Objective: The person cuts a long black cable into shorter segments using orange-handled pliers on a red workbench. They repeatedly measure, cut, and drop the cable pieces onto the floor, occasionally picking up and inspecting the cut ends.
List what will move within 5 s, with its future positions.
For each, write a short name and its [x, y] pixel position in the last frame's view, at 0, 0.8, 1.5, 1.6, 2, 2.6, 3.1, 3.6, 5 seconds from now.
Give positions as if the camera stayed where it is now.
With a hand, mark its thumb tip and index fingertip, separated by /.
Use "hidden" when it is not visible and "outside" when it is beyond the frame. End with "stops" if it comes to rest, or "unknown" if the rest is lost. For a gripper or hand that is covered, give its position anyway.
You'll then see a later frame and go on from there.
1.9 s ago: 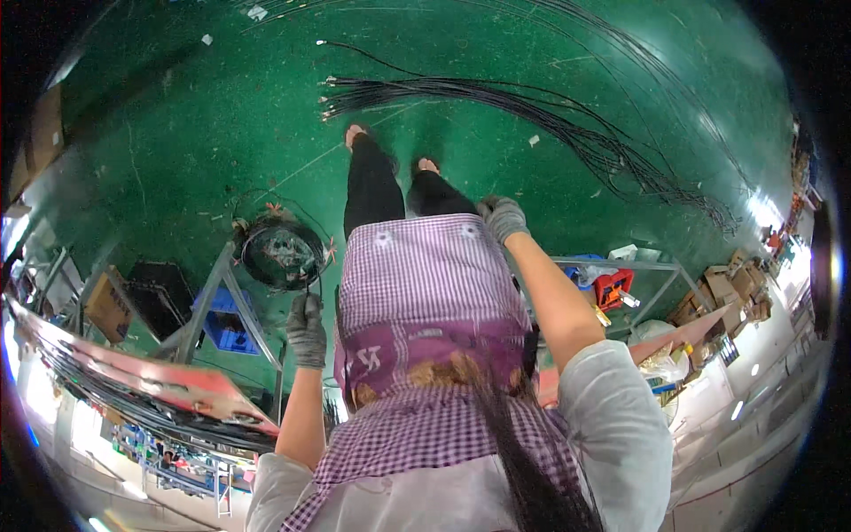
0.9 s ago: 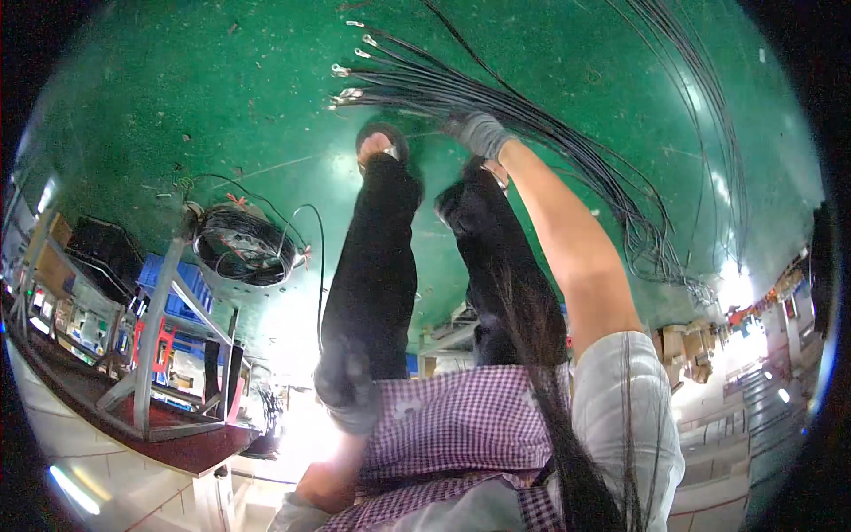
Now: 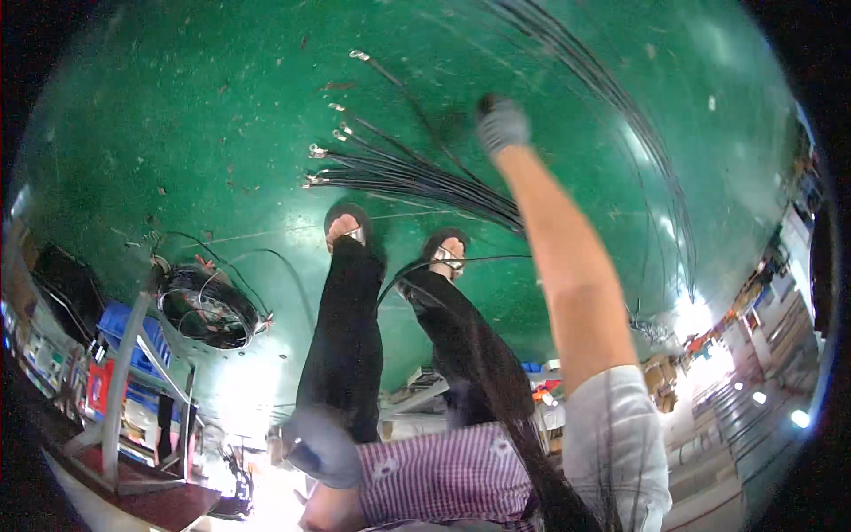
black cable with metal terminal: [406, 270] outside hidden hidden outside outside outside outside outside
left hand: [283, 438]/[285, 430] [269, 488]/[272, 465] unknown
right hand: [482, 115]/[484, 114] [384, 373]/[382, 339] unknown

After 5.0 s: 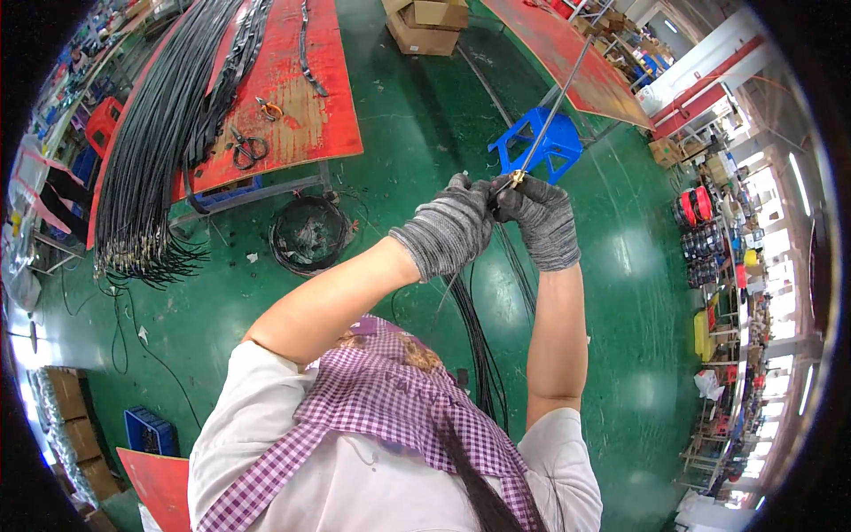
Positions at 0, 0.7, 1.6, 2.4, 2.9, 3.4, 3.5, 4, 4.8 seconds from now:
black cable with metal terminal: [449, 283] [429, 289] [301, 246] [252, 195] hidden hidden hidden hidden hidden
thin gray wire with brass terminal: [517, 177] [514, 181] [318, 166] [253, 156] [297, 159] [324, 154] [307, 156] [309, 152] [313, 169]
left hand: [480, 212]/[487, 199] [482, 214]/[496, 220] [308, 187]/[320, 178] [252, 172]/[259, 169] [305, 174]/[308, 175] [318, 166]/[323, 164] [311, 170]/[314, 170] [304, 166]/[312, 157] [317, 193]/[321, 182]
right hand: [500, 196]/[496, 184] [501, 200]/[491, 193] [308, 179]/[308, 181] [246, 161]/[249, 164] [326, 207]/[323, 191] [414, 265]/[425, 268] [397, 272]/[408, 270] [387, 253]/[392, 253] [386, 257]/[393, 260]

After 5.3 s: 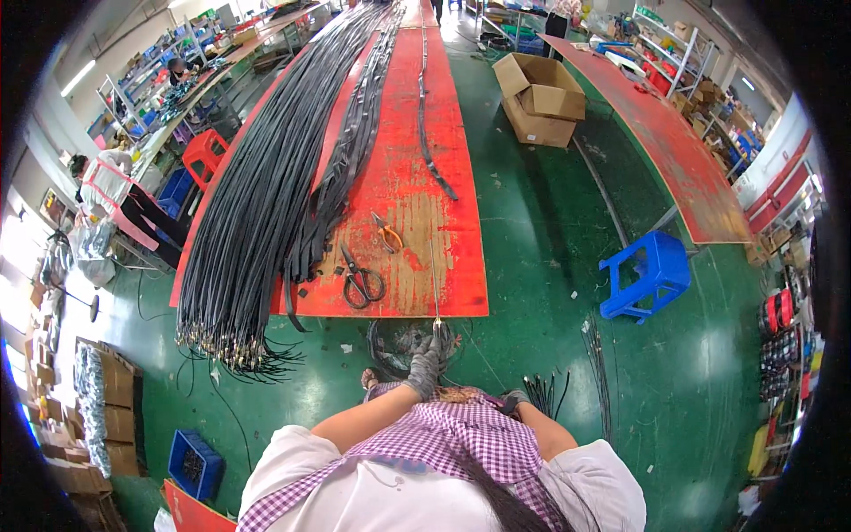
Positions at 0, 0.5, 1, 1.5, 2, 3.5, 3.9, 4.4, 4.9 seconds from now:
thin gray wire with brass terminal: [437, 323] [431, 325] [429, 327] [433, 326] [432, 327] [354, 327] [344, 318] [346, 325] [351, 345]
orange-handled pliers: [387, 233] [387, 233] [387, 233] [387, 233] [387, 233] [383, 224] [361, 228] [342, 223] [342, 223]
left hand: [438, 340]/[444, 334] [429, 338]/[435, 341] [429, 344]/[434, 340] [431, 344]/[436, 341] [433, 344]/[437, 345] [358, 338]/[362, 341] [343, 328]/[345, 332] [345, 337]/[348, 337] [349, 356]/[357, 358]
right hand: [494, 412]/[496, 407] [489, 412]/[497, 411] [490, 414]/[491, 411] [494, 412]/[497, 407] [495, 415]/[494, 410] [381, 262]/[392, 237] [355, 260]/[363, 242] [350, 284]/[365, 264] [356, 307]/[363, 296]

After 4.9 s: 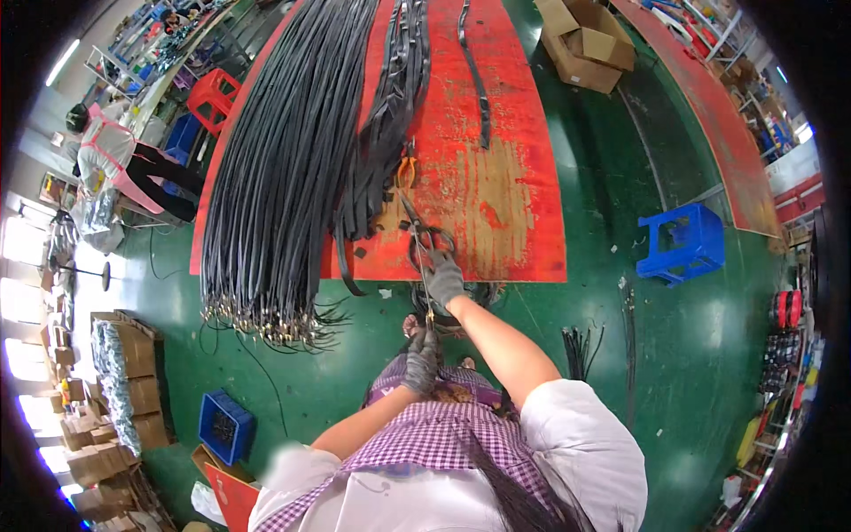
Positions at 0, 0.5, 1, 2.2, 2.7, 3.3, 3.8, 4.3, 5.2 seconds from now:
thin gray wire with brass terminal: [429, 317] [511, 340] [522, 349] [516, 343] stops
left hand: [428, 330]/[437, 332] [503, 363]/[511, 353] [513, 375]/[515, 360] [496, 362]/[506, 354] [499, 357]/[509, 352] [505, 359]/[512, 358] [510, 364]/[515, 354] [503, 362]/[510, 353] [510, 361]/[514, 355]
right hand: [428, 268]/[434, 254] [500, 382]/[502, 378] [495, 387]/[496, 381] stops

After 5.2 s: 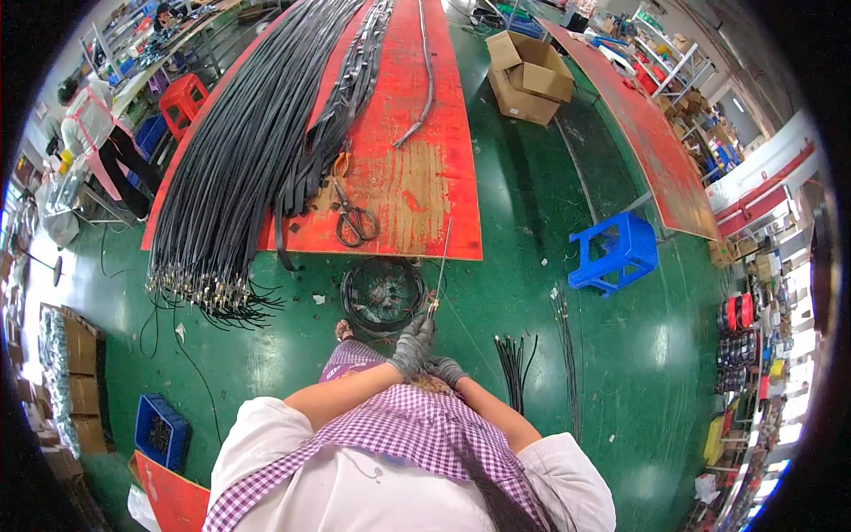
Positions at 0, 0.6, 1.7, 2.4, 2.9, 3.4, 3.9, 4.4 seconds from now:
black cable with metal terminal: hidden hidden hidden hidden [361, 266] [414, 254] [436, 261] [420, 265]
thin gray wire with brass terminal: [432, 303] [433, 307] [400, 286] [336, 247] [360, 229] [409, 216] [412, 199] [409, 210]
pull wire with green loop: hidden hidden [433, 181] [429, 194] [421, 186] [417, 208] [422, 204] [419, 215]
left hand: [426, 323]/[430, 319] [429, 322]/[432, 320] [395, 297]/[401, 295] [335, 256]/[338, 262] [359, 238]/[364, 243] [409, 218]/[416, 229] [415, 209]/[419, 212] [413, 219]/[415, 224]
right hand: [421, 365]/[422, 363] [422, 367]/[424, 366] [398, 353]/[399, 334] [435, 200]/[439, 205] [418, 206]/[426, 213] [422, 286]/[406, 277] [434, 213]/[434, 205] [427, 234]/[429, 225]

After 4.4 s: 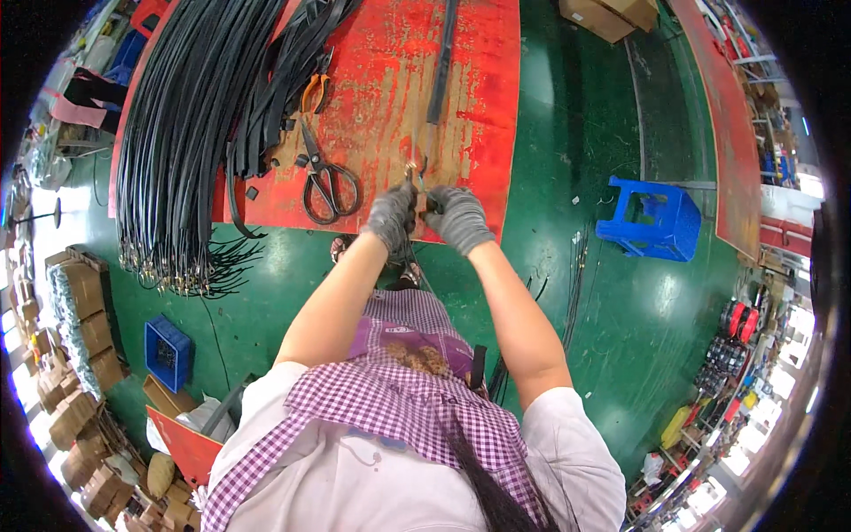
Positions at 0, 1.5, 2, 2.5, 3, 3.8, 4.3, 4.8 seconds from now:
black cable with metal terminal: [412, 259] [344, 247] [379, 274] [415, 302] [420, 315] hidden hidden hidden
thin gray wire with brass terminal: [408, 173] [364, 195] [444, 213] [475, 253] [477, 257] [444, 281] [406, 224] [397, 181]
long flat black sleeve: [443, 61] [443, 61] [443, 61] [443, 61] [443, 61] [443, 61] [434, 66] [413, 57]
pull wire with green loop: [423, 180] [369, 181] [418, 180] [445, 202] [454, 205] [438, 197] [408, 191] [376, 189]
left hand: [412, 189]/[415, 195] [357, 210]/[368, 218] [426, 229]/[429, 232] [454, 260]/[457, 260] [462, 267]/[471, 265] [436, 106]/[443, 109] [442, 77]/[436, 92] [421, 76]/[415, 95]
right hand: [427, 217]/[433, 201] [364, 208]/[367, 195] [422, 229]/[420, 211] [475, 273]/[479, 241] [464, 276]/[462, 251] [443, 298]/[428, 317] [404, 232]/[390, 248] [392, 189]/[384, 201]

